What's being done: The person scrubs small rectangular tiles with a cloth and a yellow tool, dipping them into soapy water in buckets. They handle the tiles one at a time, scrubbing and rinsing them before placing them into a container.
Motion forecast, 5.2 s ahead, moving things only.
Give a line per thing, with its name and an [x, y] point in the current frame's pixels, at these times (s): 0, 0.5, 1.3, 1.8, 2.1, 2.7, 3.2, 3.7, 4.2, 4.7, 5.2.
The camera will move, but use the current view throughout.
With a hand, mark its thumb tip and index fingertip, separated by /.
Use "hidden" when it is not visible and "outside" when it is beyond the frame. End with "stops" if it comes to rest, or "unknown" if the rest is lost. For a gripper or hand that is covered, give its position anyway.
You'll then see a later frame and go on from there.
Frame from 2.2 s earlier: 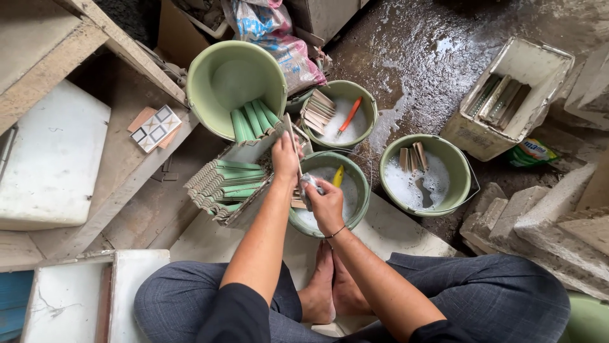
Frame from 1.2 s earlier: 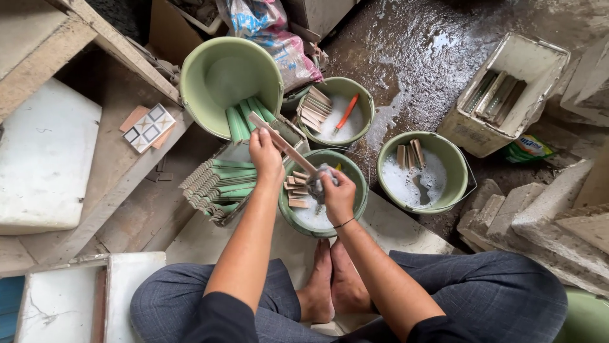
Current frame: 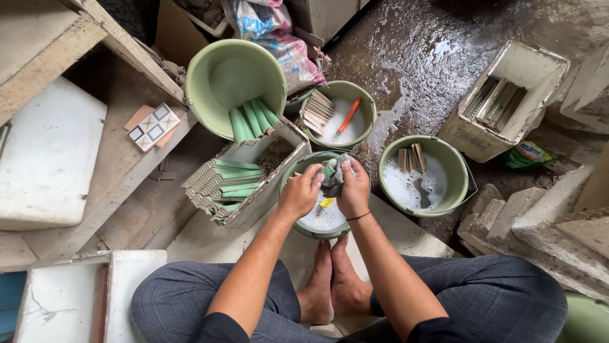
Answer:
green glazed tile strip: [321, 173] [311, 178] [311, 178] [314, 171] [278, 174] [291, 181] [307, 179] [287, 199] [291, 197] [291, 198] [311, 178]
gray scrubbing cloth: [334, 176] [325, 175] [326, 172] [332, 172] [320, 192] [340, 189] [320, 184] [326, 180] stops
left hand: [321, 176]/[323, 167] [311, 174]/[312, 172] [311, 173]/[311, 171] [307, 165]/[309, 164] [259, 163]/[256, 160] [325, 184]/[326, 179] [308, 172]/[309, 179] [313, 172]/[312, 179] [312, 170]/[313, 177] [312, 168]/[315, 177] [312, 164]/[315, 180]
right hand: [343, 159]/[344, 154] [314, 175]/[321, 169] [319, 169]/[322, 150] [329, 165]/[330, 166] [307, 193]/[310, 181] [327, 183]/[328, 178] [312, 183]/[313, 171] [327, 170]/[326, 165] [320, 178]/[322, 172] [322, 172]/[320, 170] [327, 173]/[324, 173]

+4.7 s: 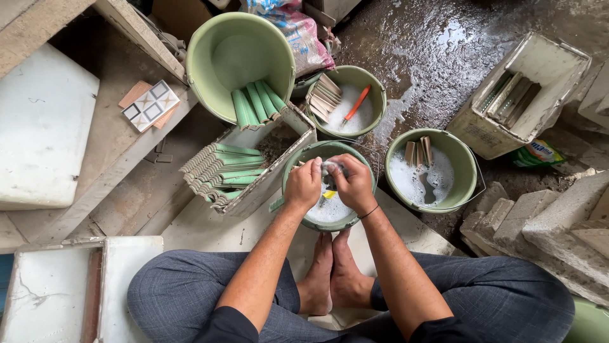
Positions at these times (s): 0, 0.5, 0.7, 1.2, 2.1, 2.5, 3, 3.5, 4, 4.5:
green glazed tile strip: [294, 190] [317, 170] [316, 172] [315, 170] [319, 169] [322, 169] [326, 163] [327, 159] [329, 159] [316, 159]
gray scrubbing cloth: [331, 171] [334, 170] [331, 169] [330, 168] [332, 169] [335, 166] [337, 163] [338, 161] [340, 160] [330, 193]
left hand: [318, 159]/[320, 168] [318, 155]/[321, 171] [317, 156]/[320, 174] [317, 155]/[318, 174] [317, 159]/[319, 174] [321, 159]/[323, 178] [325, 151]/[328, 171] [327, 149]/[329, 169] [329, 150]/[331, 170] [305, 148]/[325, 165]
right hand: [330, 164]/[327, 162] [335, 165]/[331, 166] [333, 165]/[329, 164] [333, 165]/[329, 164] [327, 169]/[325, 166] [333, 166]/[331, 163] [339, 162]/[336, 160] [342, 162]/[336, 160] [344, 161]/[338, 158] [329, 194]/[327, 197]

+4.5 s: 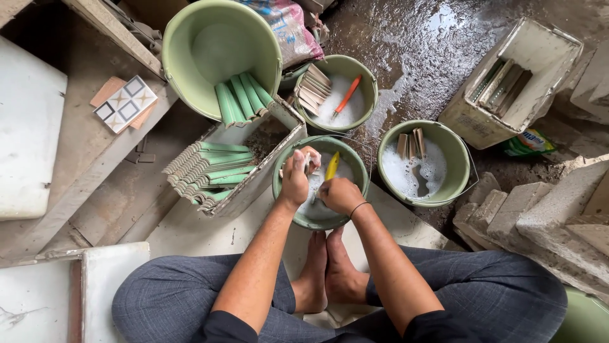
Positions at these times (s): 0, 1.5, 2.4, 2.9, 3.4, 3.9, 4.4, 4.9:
green glazed tile strip: [308, 162] [417, 147] [420, 143] [420, 147] [422, 139] [421, 144] hidden hidden
gray scrubbing cloth: [324, 191] [336, 195] [336, 195] [336, 195] [336, 195] [331, 200] [341, 187] [344, 183]
left hand: [296, 149]/[318, 165] [331, 180]/[328, 166] [331, 181]/[329, 170] [331, 181]/[328, 170] [304, 167]/[307, 157] [302, 186]/[302, 190] [300, 187]/[299, 189] [306, 176]/[307, 178]
right hand: [322, 193]/[320, 196] [393, 170]/[399, 165] [426, 153]/[424, 152] [429, 155]/[428, 155] [425, 145]/[428, 147] [331, 205]/[333, 198] [351, 172]/[350, 172] [344, 169]/[350, 159]

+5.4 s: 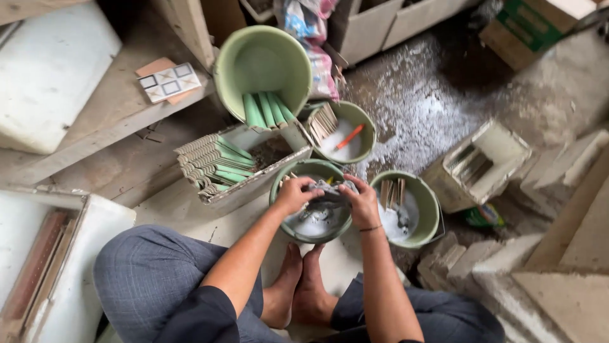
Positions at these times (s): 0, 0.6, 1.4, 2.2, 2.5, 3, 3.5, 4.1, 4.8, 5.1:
gray scrubbing cloth: [327, 193] [322, 200] [321, 197] [322, 203] [322, 203] [323, 205] [325, 199] [328, 191] [320, 199] [322, 196]
left hand: [321, 192]/[316, 185] [326, 196]/[328, 190] [293, 176]/[292, 156] [314, 202]/[311, 182] [298, 207]/[303, 203] [313, 190]/[308, 201] [309, 194]/[318, 181] [314, 188]/[317, 166] [310, 202]/[315, 194] [317, 189]/[319, 187]
right hand: [336, 188]/[342, 175] [325, 203]/[324, 193] [358, 185]/[354, 184] [341, 201]/[344, 184] [342, 206]/[342, 198] [329, 193]/[332, 189] [335, 195]/[333, 185] [332, 193]/[336, 182] [318, 208]/[322, 196] [318, 200]/[322, 190]

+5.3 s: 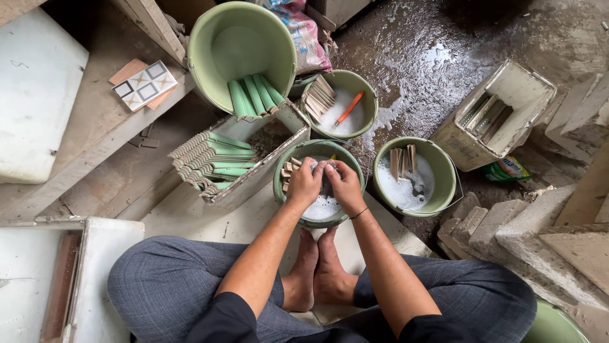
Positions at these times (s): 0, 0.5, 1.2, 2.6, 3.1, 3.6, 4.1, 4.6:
gray scrubbing cloth: [324, 177] [322, 179] [333, 176] [328, 168] [341, 170] [351, 167] [343, 160] [341, 160]
beige tile strip: hidden hidden [303, 166] [317, 163] [321, 166] [336, 166] [329, 168] [327, 167]
left hand: [322, 162]/[315, 165] [322, 168]/[314, 176] [299, 173]/[296, 169] [320, 157]/[321, 147] [318, 153]/[320, 143] [329, 178]/[334, 165] [329, 176]/[325, 170] [325, 170]/[323, 170]
right hand: [325, 165]/[323, 161] [325, 168]/[325, 172] [326, 175]/[331, 174] [327, 170]/[335, 158] [333, 173]/[338, 161] [345, 156]/[346, 157] [341, 149]/[349, 152] [335, 153]/[340, 153]

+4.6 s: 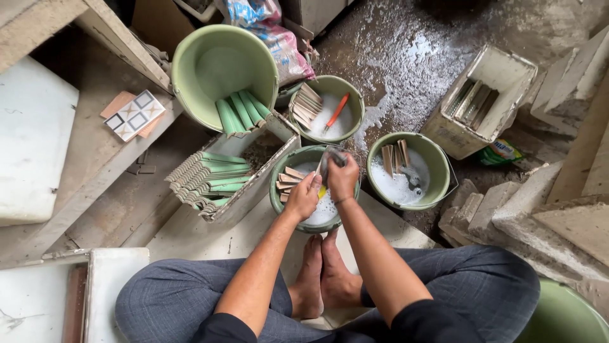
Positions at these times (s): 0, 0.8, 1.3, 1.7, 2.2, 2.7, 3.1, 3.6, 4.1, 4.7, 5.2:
gray scrubbing cloth: [333, 162] [336, 155] [328, 162] [323, 173] [317, 186] [353, 164] [340, 168] [330, 154] [331, 155] [337, 152] [338, 151]
beige tile strip: [319, 171] [320, 172] [317, 174] [317, 175] [284, 160] [316, 168] [317, 168] [314, 164] [316, 170] [319, 169] [319, 166]
left hand: [317, 174]/[317, 175] [320, 177]/[317, 178] [312, 174]/[317, 180] [308, 167]/[311, 181] [272, 142]/[284, 144] [291, 180]/[293, 165] [306, 184]/[307, 173] [306, 184]/[307, 169] [310, 183]/[312, 168] [310, 186]/[311, 174] [312, 178]/[317, 176]
right hand: [326, 157]/[331, 156] [328, 149]/[336, 148] [315, 159]/[323, 156] [314, 171]/[320, 164] [312, 191]/[318, 180] [346, 147]/[354, 152] [339, 155]/[343, 157] [318, 147]/[327, 147] [328, 152]/[331, 148] [334, 141]/[339, 140] [330, 143]/[335, 143]

